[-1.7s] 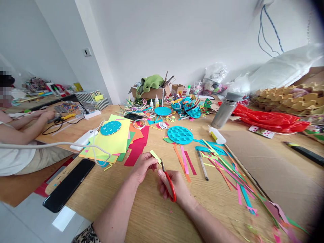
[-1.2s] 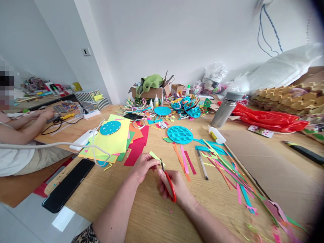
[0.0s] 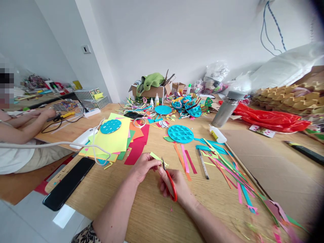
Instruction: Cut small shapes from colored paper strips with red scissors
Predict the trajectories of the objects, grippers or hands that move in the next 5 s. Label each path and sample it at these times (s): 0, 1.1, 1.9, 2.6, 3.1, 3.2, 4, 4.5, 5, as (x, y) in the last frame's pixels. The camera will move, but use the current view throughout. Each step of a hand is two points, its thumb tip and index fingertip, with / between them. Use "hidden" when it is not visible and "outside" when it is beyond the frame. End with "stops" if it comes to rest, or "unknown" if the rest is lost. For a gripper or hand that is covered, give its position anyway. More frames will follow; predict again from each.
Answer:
red-handled scissors: (170, 180) (171, 179) (176, 175) stops
yellow-green paper strip: (156, 157) (157, 156) (161, 154) (159, 155) (159, 154) stops
right hand: (158, 169)/(161, 185) (158, 168)/(163, 183) (163, 167)/(167, 179) stops

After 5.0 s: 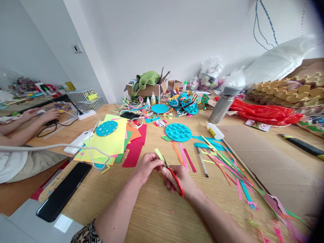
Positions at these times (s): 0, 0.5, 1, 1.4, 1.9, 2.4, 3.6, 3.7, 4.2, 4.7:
yellow-green paper strip: (159, 154) (160, 154) (161, 153) (162, 154) (163, 153) (163, 153) (163, 153) (164, 153) (166, 154) (168, 154)

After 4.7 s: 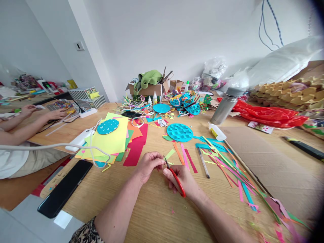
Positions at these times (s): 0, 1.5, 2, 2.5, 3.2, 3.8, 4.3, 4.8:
yellow-green paper strip: (170, 154) (172, 159) (173, 160) (173, 162) (172, 164) stops

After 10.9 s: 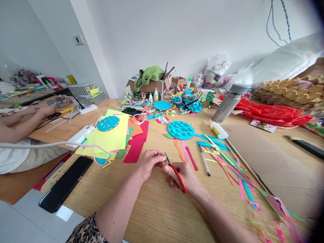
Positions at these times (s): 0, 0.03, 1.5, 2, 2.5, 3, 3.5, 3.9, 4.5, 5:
left hand: (167, 158)/(165, 160) (167, 158)/(165, 160) (166, 157)/(166, 160) (167, 158)/(165, 159) (166, 159)/(165, 160) (166, 158)/(165, 159) (167, 159)/(165, 159) (166, 157)/(164, 159) (165, 157)/(164, 158) (157, 154)/(155, 156)

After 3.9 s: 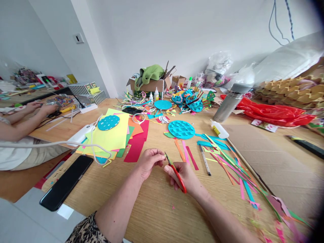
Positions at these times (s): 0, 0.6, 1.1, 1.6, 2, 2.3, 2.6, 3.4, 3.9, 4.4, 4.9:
red-handled scissors: (176, 172) (176, 172) (177, 170) (177, 169) (177, 169) (177, 169) (177, 169) (177, 175) (186, 162) stops
yellow-green paper strip: (167, 157) (167, 157) (170, 152) (170, 151) (170, 151) (170, 151) (170, 151) (169, 161) (172, 163) (171, 163) (169, 152)
left hand: (166, 157)/(165, 158) (166, 157)/(164, 158) (158, 154)/(156, 155) (153, 159)/(152, 161) (153, 157)/(153, 160) (152, 158)/(153, 159) (153, 156)/(153, 159) (164, 159)/(163, 157) (172, 164)/(168, 160) (170, 156)/(172, 165) (169, 159)/(169, 161)
right hand: (161, 168)/(172, 178) (161, 169)/(172, 178) (163, 165)/(173, 175) (163, 165)/(174, 175) (163, 165)/(173, 174) (163, 165)/(174, 174) (163, 165)/(173, 174) (165, 170)/(171, 183) (174, 157)/(177, 158) (173, 158)/(176, 158) (170, 162)/(173, 159)

